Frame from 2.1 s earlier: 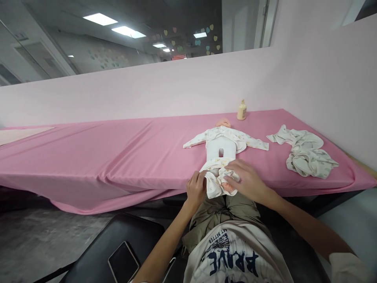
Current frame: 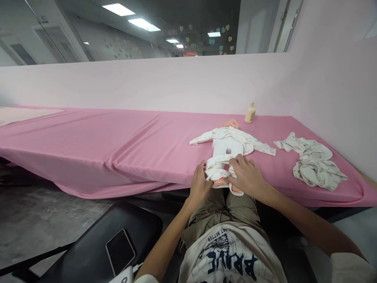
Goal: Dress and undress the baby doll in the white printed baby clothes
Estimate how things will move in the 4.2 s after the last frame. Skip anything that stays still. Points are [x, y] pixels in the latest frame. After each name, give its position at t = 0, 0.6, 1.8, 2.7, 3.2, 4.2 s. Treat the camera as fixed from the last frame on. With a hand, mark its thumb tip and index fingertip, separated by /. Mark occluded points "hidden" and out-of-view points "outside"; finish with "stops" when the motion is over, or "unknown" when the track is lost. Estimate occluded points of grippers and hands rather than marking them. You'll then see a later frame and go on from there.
left hand: [214, 178]/[204, 161] [210, 173]/[210, 163] [209, 159]/[211, 156] [211, 149]/[210, 154] [213, 161]/[216, 158] [214, 160]/[216, 159]
right hand: [232, 174]/[231, 166] [223, 161]/[218, 153] [227, 153]/[228, 157] [228, 151]/[228, 158] [237, 163]/[233, 164] [240, 165]/[242, 166]

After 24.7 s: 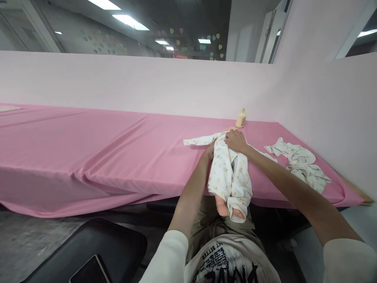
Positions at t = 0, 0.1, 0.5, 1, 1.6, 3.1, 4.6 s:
white printed baby shirt: [229, 140] [229, 140] [229, 140] [232, 145] [231, 144] [236, 145] [233, 147]
right hand: [226, 139]/[227, 140] [226, 140]/[227, 142] [239, 151]/[235, 148] [243, 152]/[243, 150] [248, 151]/[247, 152] [235, 161]/[235, 163] [231, 132]/[231, 132]

